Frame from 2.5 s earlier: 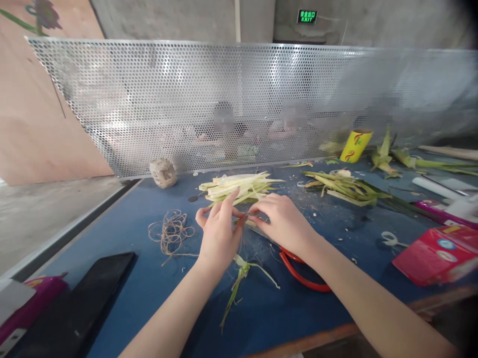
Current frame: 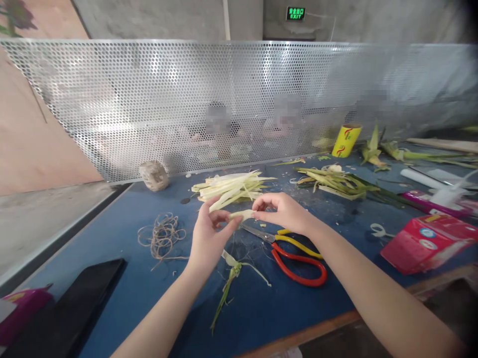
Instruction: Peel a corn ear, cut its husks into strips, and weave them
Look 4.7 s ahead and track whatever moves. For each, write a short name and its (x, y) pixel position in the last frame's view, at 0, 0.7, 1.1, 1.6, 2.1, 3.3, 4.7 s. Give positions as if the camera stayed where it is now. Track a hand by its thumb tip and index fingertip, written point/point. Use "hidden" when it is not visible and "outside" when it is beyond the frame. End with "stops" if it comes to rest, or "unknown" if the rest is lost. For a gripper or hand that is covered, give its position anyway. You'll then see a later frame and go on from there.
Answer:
red and yellow handled scissors: (288, 251) (281, 249) (287, 242) (288, 257) (282, 255) (278, 256) (290, 259)
small pale corn husk piece: (241, 215) (232, 208) (217, 211) (217, 211) (219, 211) (219, 209) (211, 209)
left hand: (240, 218)/(222, 197) (232, 213)/(216, 201) (229, 215)/(224, 210) (228, 215)/(226, 215) (231, 215)/(227, 212) (233, 219)/(225, 209) (223, 217)/(221, 214)
right hand: (252, 216)/(253, 216) (304, 253)/(293, 248) (297, 247)/(297, 241) (275, 263)/(293, 248) (273, 259)/(288, 248) (261, 254)/(278, 265) (278, 263)/(293, 263)

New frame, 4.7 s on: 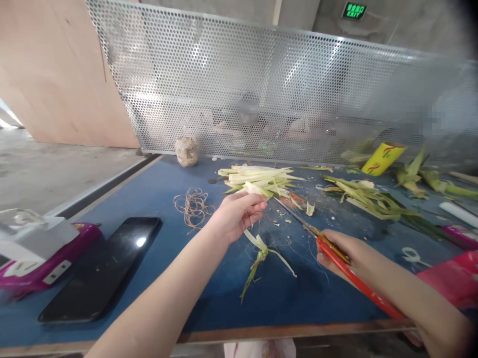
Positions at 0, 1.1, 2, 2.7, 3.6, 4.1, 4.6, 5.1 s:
red and yellow handled scissors: (331, 252) (323, 252) (323, 251) (324, 257) (345, 262) (347, 263) (343, 263) (342, 253)
small pale corn husk piece: (255, 189) (264, 197) (270, 204) (274, 208) (274, 196) (277, 205) (278, 207) (264, 202)
green corn husk offcut: hidden hidden hidden hidden (293, 205) (302, 223) (300, 224) (295, 226)
left hand: (265, 199)/(264, 195) (275, 208)/(271, 199) (283, 218)/(270, 196) (286, 223)/(264, 193) (278, 201)/(259, 185) (279, 210)/(266, 196) (282, 214)/(266, 198) (269, 203)/(251, 188)
right hand: (311, 254)/(324, 258) (302, 254)/(315, 258) (300, 254)/(317, 261) (298, 257)/(318, 267) (312, 258)/(331, 274) (318, 263)/(333, 271) (313, 260)/(334, 271) (314, 250)/(330, 262)

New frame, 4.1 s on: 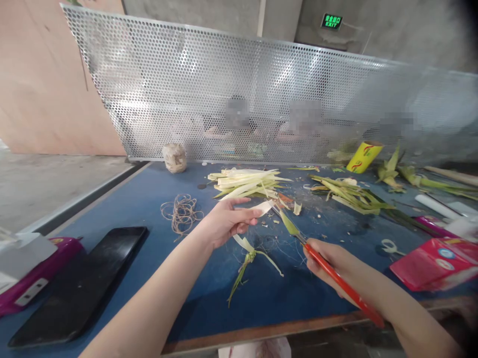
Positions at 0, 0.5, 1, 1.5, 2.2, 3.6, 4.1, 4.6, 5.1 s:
red and yellow handled scissors: (320, 260) (316, 259) (318, 250) (314, 231) (319, 225) stops
small pale corn husk piece: (262, 208) (264, 210) (250, 205) (237, 197) (236, 196) (235, 194) stops
green corn husk offcut: (288, 224) (286, 225) (283, 227) (283, 227) (269, 237) (250, 220) (253, 215) (256, 210) hidden
left hand: (263, 212)/(252, 200) (266, 216)/(253, 201) (255, 207)/(238, 192) (240, 201)/(232, 186) stops
right hand: (302, 261)/(316, 268) (298, 259)/(317, 268) (299, 249)/(314, 259) (308, 228)/(317, 223) (267, 250)/(262, 237) (255, 223)/(248, 220) (261, 201)/(260, 203) (257, 208)/(255, 203) (263, 214)/(256, 213)

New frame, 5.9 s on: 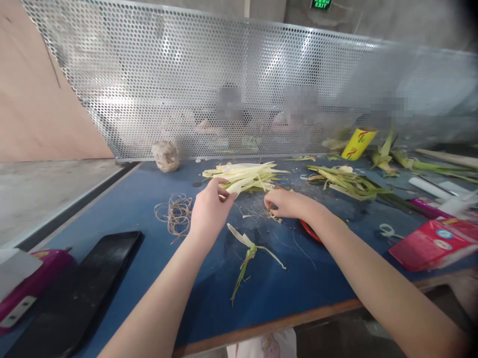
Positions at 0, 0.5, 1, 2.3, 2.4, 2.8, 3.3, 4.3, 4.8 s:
small pale corn husk piece: (232, 189) (232, 188) (230, 188) (229, 188) (228, 187) (229, 189) (230, 187) (249, 203) (260, 207)
green corn husk offcut: hidden (260, 183) (251, 207) hidden hidden hidden hidden hidden hidden
left hand: (234, 195)/(229, 185) (234, 195)/(228, 185) (232, 193)/(227, 184) (232, 193)/(227, 184) (231, 192)/(226, 183) (233, 193)/(227, 185) (233, 193)/(227, 184) (250, 203)/(243, 194) (266, 212)/(256, 198)
right hand: (276, 212)/(268, 211) (259, 190)/(257, 189) (242, 222)/(242, 201) (349, 146)/(343, 149) unknown

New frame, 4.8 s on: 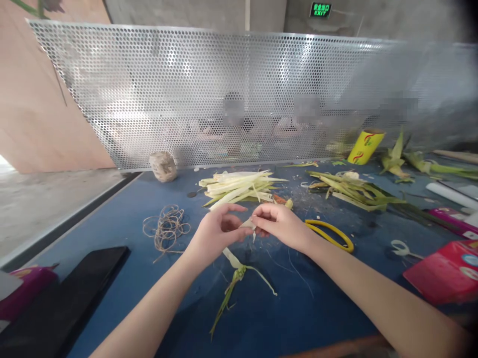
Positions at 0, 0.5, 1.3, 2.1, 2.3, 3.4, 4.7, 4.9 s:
small pale corn husk piece: (249, 224) (253, 231) (250, 223) (251, 219) (247, 218) (246, 213) (254, 220) (256, 222)
left hand: (254, 230)/(246, 213) (257, 239)/(253, 216) (255, 232)/(245, 207) (257, 233)/(245, 200) (252, 227)/(241, 202) (176, 203)/(204, 189) (221, 216)/(220, 191) (251, 248)/(259, 212)
right hand: (248, 221)/(253, 225) (247, 226)/(259, 230) (249, 228)/(252, 222) (252, 228)/(258, 229) (253, 228)/(256, 223) (257, 218)/(254, 219) (247, 237)/(257, 232) (249, 232)/(264, 221)

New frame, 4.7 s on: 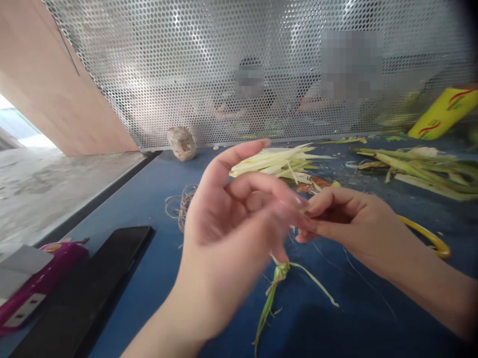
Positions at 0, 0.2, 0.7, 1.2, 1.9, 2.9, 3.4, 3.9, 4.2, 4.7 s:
small pale corn husk piece: (314, 204) (317, 206) (318, 195) (301, 209) (299, 208) (287, 221) (300, 223) (308, 229) (302, 228) (291, 226)
left hand: (282, 196)/(277, 152) (323, 247)/(350, 191) (303, 232)/(361, 205) (314, 247)/(346, 231) (303, 249)/(353, 220) (282, 229)/(266, 165) (317, 262)/(361, 255) (339, 287)/(436, 303) (297, 245)/(358, 221) (287, 232)/(286, 177)
right hand: (301, 227)/(315, 221) (311, 222)/(327, 206) (331, 217)/(337, 198) (312, 227)/(311, 208) (307, 225)/(303, 204) (291, 229)/(297, 228) (305, 237)/(312, 223) (301, 235)/(298, 211) (299, 228)/(295, 215) (292, 225)/(294, 229)

